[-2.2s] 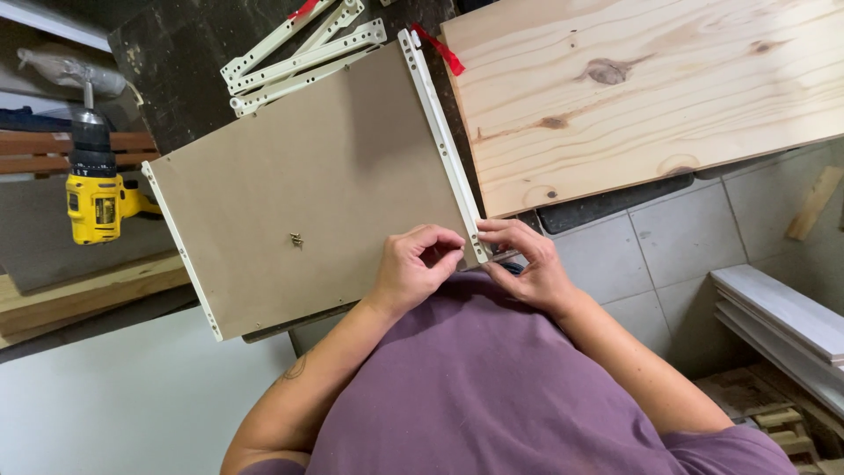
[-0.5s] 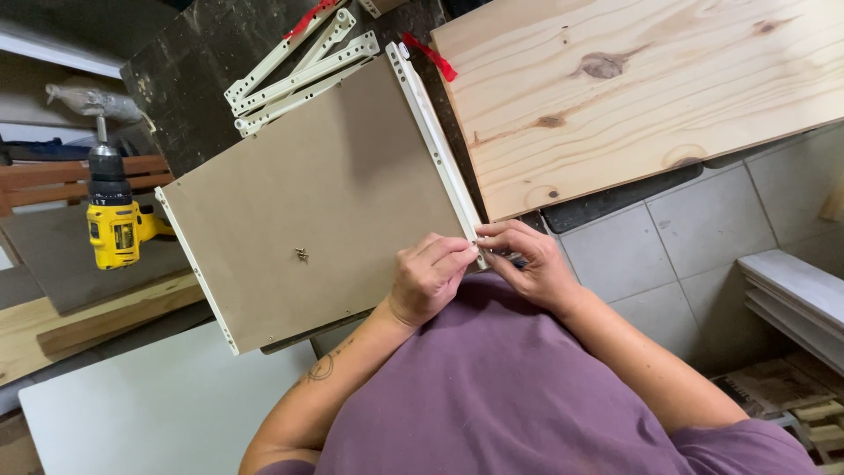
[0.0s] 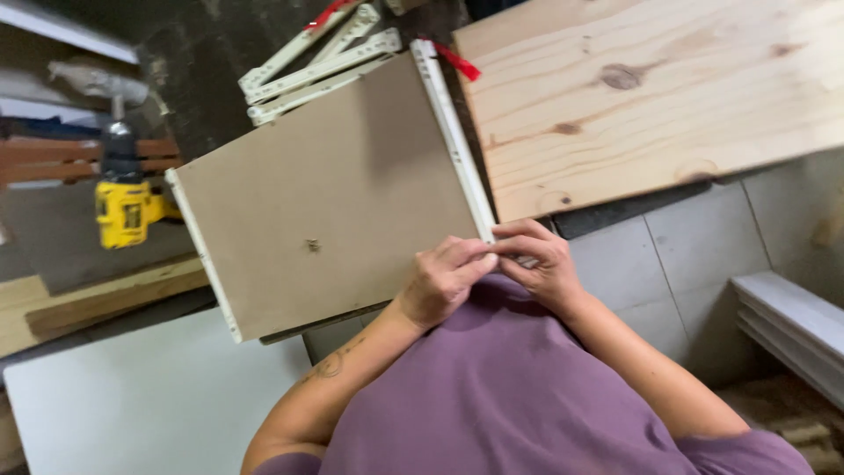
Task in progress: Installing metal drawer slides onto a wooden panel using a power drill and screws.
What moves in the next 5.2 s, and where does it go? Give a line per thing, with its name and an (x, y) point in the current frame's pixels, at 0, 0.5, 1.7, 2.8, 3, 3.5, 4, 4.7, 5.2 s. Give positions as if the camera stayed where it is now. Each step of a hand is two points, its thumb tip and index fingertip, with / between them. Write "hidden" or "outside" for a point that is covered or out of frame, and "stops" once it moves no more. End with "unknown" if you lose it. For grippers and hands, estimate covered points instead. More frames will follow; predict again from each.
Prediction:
yellow cordless drill: (123, 202) (123, 202) (175, 324) (441, 335) (447, 338) (459, 332) (455, 326) (447, 321) (448, 326)
left hand: (481, 254)/(493, 263) (166, 283)/(168, 283) (122, 359)/(137, 358) (422, 363)/(425, 315) (424, 372)/(418, 329) (415, 368)/(411, 331) stops
right hand: (492, 258)/(491, 251) (503, 250)/(502, 246) (495, 256)/(491, 253) (495, 261)/(494, 256) (495, 262)/(493, 257) (492, 262)/(492, 255) (503, 273)/(501, 242) (492, 261)/(489, 255) (493, 262)/(490, 255)

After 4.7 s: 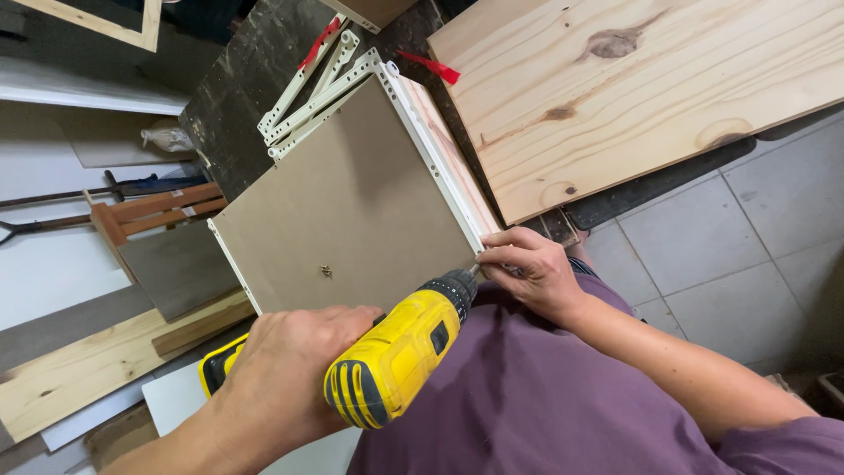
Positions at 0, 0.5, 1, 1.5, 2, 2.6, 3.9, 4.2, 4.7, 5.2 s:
yellow cordless drill: (402, 343) (402, 349) (403, 348) (406, 346) (408, 337) (407, 335) (402, 337) (375, 336) (368, 363) (346, 375)
left hand: (379, 387)/(369, 355) (374, 388)/(370, 357) (375, 389)/(372, 353) (385, 388)/(364, 358) (382, 379)/(363, 357) (383, 379)/(360, 355) (387, 379)/(371, 355) (378, 379)/(384, 331) (375, 390)/(373, 356) (389, 405)/(315, 385)
right hand: (484, 264)/(479, 259) (485, 265)/(480, 258) (484, 266)/(479, 257) (486, 276)/(480, 246) (486, 278)/(480, 250) (486, 277)/(479, 249) (489, 275)/(483, 242) (490, 273)/(491, 224) (491, 268)/(486, 226) (488, 272)/(482, 227)

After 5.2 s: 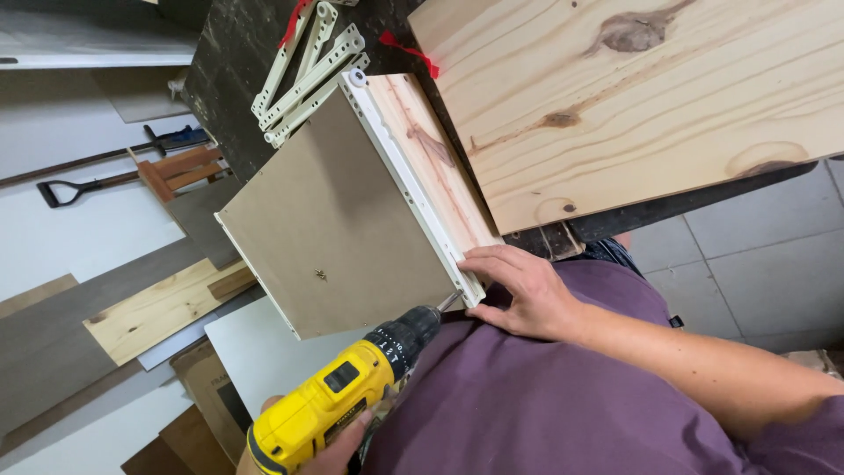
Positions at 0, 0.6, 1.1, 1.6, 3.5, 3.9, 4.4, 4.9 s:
yellow cordless drill: (332, 393) (341, 384) (378, 420) (353, 401) (241, 388) (246, 390) (245, 397) (225, 340)
small metal screw: hidden hidden hidden hidden hidden (300, 279) (311, 268) (345, 199)
left hand: (371, 423)/(305, 402) (378, 421)/(355, 385) (368, 452)/(371, 393) (364, 445)/(361, 415) (261, 401)/(266, 383) (275, 402)/(267, 382) (278, 410)/(278, 386) (248, 376)/(225, 376)
right hand: (465, 310)/(460, 265) (465, 310)/(459, 266) (469, 312)/(461, 271) (469, 315)/(459, 274) (316, 257)/(312, 262) (300, 273)/(296, 272) (310, 268)/(306, 265) (348, 196)/(334, 201)

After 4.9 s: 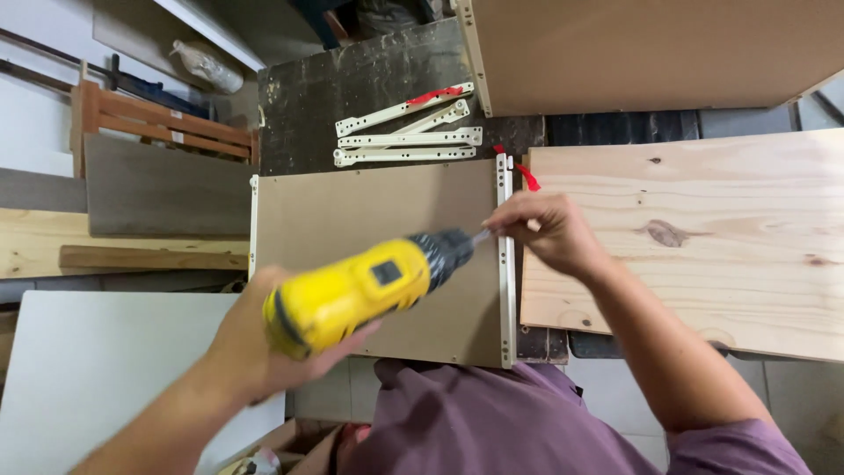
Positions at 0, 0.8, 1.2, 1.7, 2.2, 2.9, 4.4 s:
yellow cordless drill: (363, 288) (495, 110) (493, 112) (487, 108) (481, 111) (482, 111) (487, 115)
left hand: (372, 332)/(335, 324) (466, 162)/(444, 158) (462, 162)/(445, 158) (453, 157)/(443, 161) (445, 161)/(436, 161) (437, 159)/(437, 163) (453, 166)/(446, 164)
right hand: (494, 228)/(487, 226) (504, 169)/(500, 163) (500, 171)/(494, 160) (496, 170)/(487, 159) (494, 171)/(487, 158) (495, 174)/(488, 161) (493, 174)/(490, 154)

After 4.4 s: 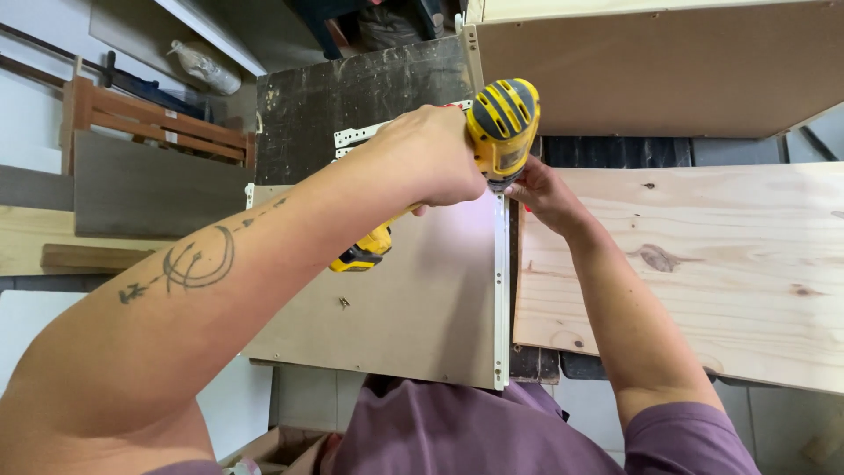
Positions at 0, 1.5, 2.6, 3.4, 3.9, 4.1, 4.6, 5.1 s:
yellow cordless drill: (498, 137) (485, 132) (291, 239) (143, 374) (200, 349) (233, 353) (287, 374) (284, 392)
small metal screw: hidden hidden hidden hidden hidden (415, 315) (478, 341) (488, 343)
left hand: (463, 186)/(454, 183) (464, 181)/(460, 179) (308, 284)/(322, 245) (170, 403)/(159, 416) (206, 407)/(217, 387) (250, 397)/(261, 372) (309, 417)/(320, 400) (313, 437)/(326, 407)
right hand: (496, 190)/(494, 170) (499, 186)/(497, 173) (497, 193)/(498, 177) (343, 296)/(344, 298) (392, 306)/(390, 305) (440, 313)/(437, 314) (496, 329)/(491, 329) (494, 346)/(491, 342)

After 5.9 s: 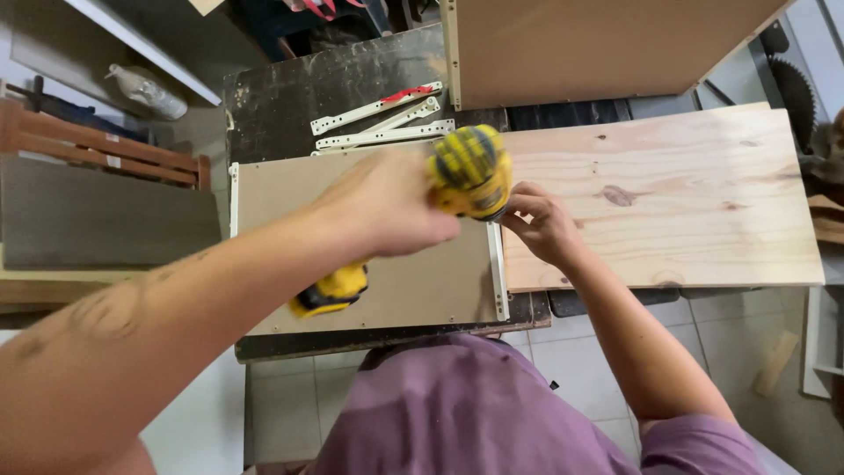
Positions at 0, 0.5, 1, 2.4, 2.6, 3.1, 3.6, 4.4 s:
yellow cordless drill: (468, 178) (508, 163) (506, 163) (497, 167) (494, 168) (495, 173) (498, 167) (492, 157)
left hand: (454, 231)/(421, 224) (467, 208)/(451, 222) (462, 203)/(448, 215) (449, 199)/(442, 215) (466, 188)/(452, 208) (474, 188)/(446, 215) (482, 182)/(452, 211) (479, 185)/(461, 209)
right hand: (494, 216)/(495, 214) (493, 213)/(490, 214) (492, 214)/(490, 213) (528, 163)/(509, 105) (459, 178)/(461, 144) (463, 179)/(466, 150) (468, 172)/(470, 146) (465, 166)/(463, 142)

